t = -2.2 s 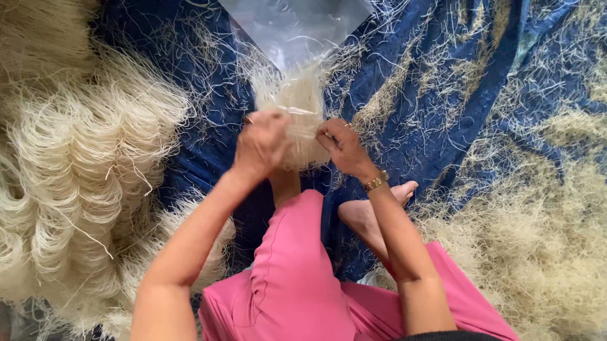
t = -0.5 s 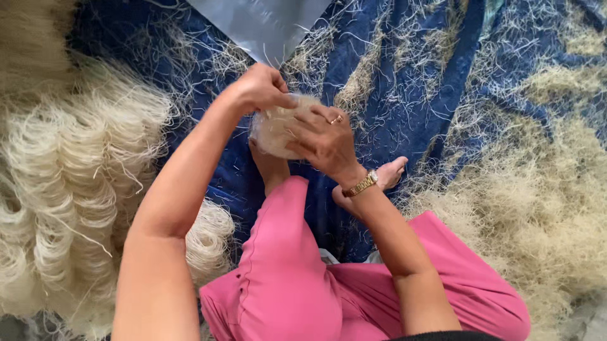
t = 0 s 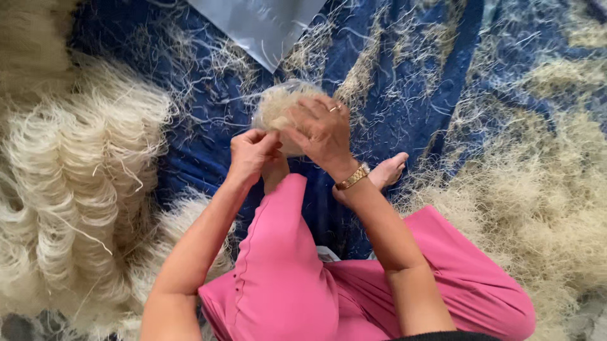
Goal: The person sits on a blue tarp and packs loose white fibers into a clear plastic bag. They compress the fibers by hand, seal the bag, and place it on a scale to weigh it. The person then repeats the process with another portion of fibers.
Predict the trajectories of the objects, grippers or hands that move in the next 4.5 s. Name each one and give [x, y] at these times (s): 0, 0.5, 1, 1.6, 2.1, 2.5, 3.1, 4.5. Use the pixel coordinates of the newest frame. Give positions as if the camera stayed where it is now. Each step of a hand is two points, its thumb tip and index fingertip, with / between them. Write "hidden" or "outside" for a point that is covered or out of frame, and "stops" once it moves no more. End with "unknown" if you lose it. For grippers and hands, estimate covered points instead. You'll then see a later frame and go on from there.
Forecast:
clear plastic bag of white fibers: [283, 118] [283, 131] [266, 131] [264, 137] [270, 121] [268, 116] [264, 131] [270, 115]
left hand: [281, 139]/[277, 141] [252, 145]/[248, 138] [245, 154]/[234, 158] [297, 192]/[289, 162] [289, 155]/[287, 134] [292, 139]/[285, 126] [248, 140]/[247, 131] [242, 131]/[238, 139]
right hand: [281, 131]/[290, 115] [304, 147]/[306, 120] [296, 149]/[295, 141] [283, 144]/[285, 142] [304, 133]/[303, 137] [314, 125]/[310, 125] [304, 128]/[291, 120] [262, 145]/[267, 142]

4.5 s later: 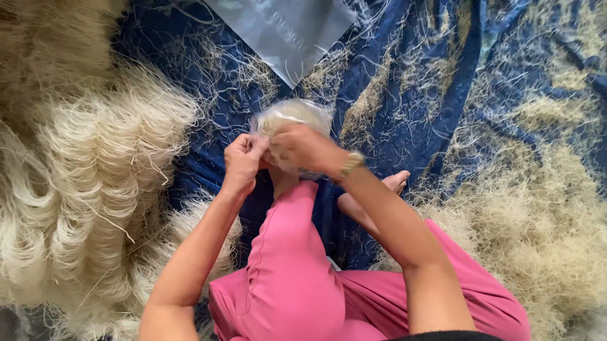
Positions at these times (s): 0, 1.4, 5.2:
clear plastic bag of white fibers: [292, 128] [396, 179] hidden
left hand: [265, 140]/[260, 147] [304, 110]/[306, 111] unknown
right hand: [282, 154]/[287, 152] [420, 174]/[430, 181] unknown

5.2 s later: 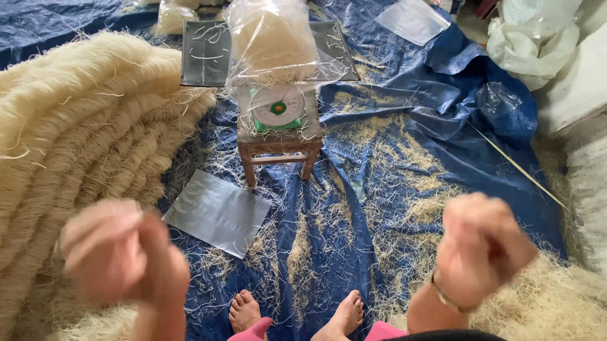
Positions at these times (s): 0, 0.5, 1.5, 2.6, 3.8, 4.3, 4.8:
clear plastic bag of white fibers: [273, 43] [273, 43] [309, 319] [299, 305] [301, 281] [300, 278] [295, 275]
left hand: [144, 223]/[154, 241] [264, 115]/[269, 108] [269, 253]/[285, 254] [291, 284]/[296, 282] [277, 276]/[280, 269] [264, 282]/[267, 269] [262, 293]/[268, 284]
right hand: [459, 220]/[461, 231] [332, 88]/[352, 47] [364, 300]/[346, 294] [304, 299]/[306, 292] [315, 278]/[308, 270] [334, 270]/[331, 255] [328, 277]/[325, 270]

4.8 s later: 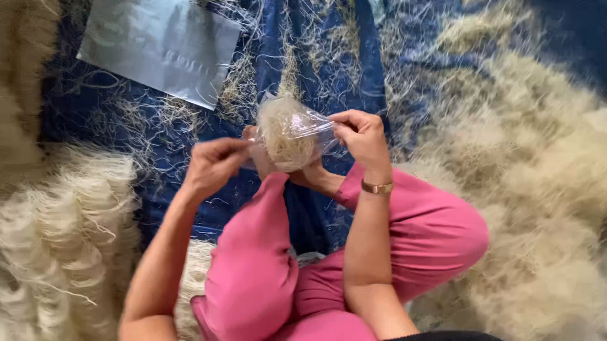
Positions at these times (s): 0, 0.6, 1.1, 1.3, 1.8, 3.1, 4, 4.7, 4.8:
clear plastic bag of white fibers: [287, 134] [287, 130] [287, 120] [286, 121] [288, 119] stops
left hand: [246, 158]/[251, 148] [276, 146]/[273, 119] [262, 102]/[278, 115] [262, 97]/[278, 115] [264, 97]/[277, 112] [277, 103]/[288, 113] [288, 90]/[292, 98] [286, 87]/[287, 103] [282, 85]/[290, 103]
right hand: [333, 133]/[328, 124] [311, 139]/[307, 131] [322, 95]/[314, 103] [310, 96]/[301, 106] [317, 97]/[310, 101] [321, 97]/[313, 93] [322, 93]/[315, 96] [298, 94]/[292, 97] [307, 92]/[295, 98]

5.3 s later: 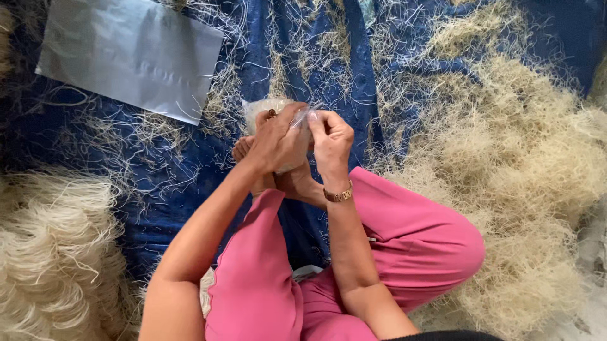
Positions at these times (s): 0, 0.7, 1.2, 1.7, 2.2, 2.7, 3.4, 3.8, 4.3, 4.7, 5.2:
clear plastic bag of white fibers: [281, 133] [275, 129] [278, 134] [278, 138] [281, 136] [287, 128] [279, 118] [333, 123] outside [311, 170] [287, 104]
left hand: [300, 129]/[308, 112] [302, 134]/[303, 127] [293, 110]/[294, 134] [291, 139]/[288, 124] [281, 135]/[284, 133] [291, 122]/[297, 120] [291, 147]/[278, 160] [290, 121]/[293, 143] outside [304, 185]/[288, 219] [269, 102]/[277, 122]
right hand: [310, 121]/[306, 128] [294, 129]/[295, 132] [306, 113]/[301, 117] [286, 144]/[292, 128] [284, 136]/[282, 129] [301, 124]/[293, 123] [306, 111]/[304, 120] [341, 143]/[329, 145] outside [342, 166]/[328, 184] [299, 93]/[294, 83]

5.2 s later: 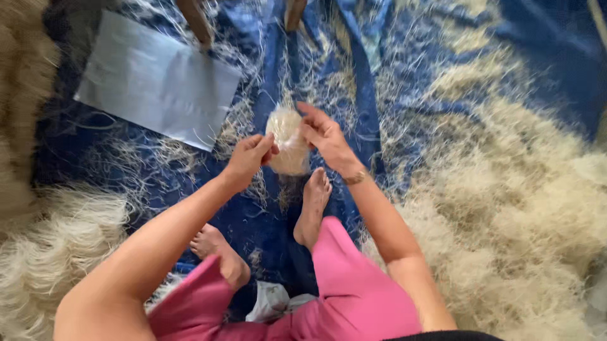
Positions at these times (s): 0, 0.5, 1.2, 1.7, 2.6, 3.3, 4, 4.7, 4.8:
clear plastic bag of white fibers: [287, 141] [303, 140] [314, 157] [305, 197] [320, 159] stops
left hand: [271, 139]/[278, 156] [302, 162]/[304, 154] [327, 161]/[336, 162] [300, 190]/[306, 198] [322, 173]/[322, 138] [331, 163]/[330, 162] [323, 157]/[324, 161] [323, 160]/[320, 155] [324, 164]/[325, 160]
right hand: [299, 132]/[295, 123] [313, 145]/[309, 141] [337, 139]/[333, 137] [325, 177]/[319, 185] [328, 168]/[324, 170] [331, 169]/[326, 172] [331, 163]/[326, 161] [327, 150]/[329, 158] [328, 152]/[329, 159]

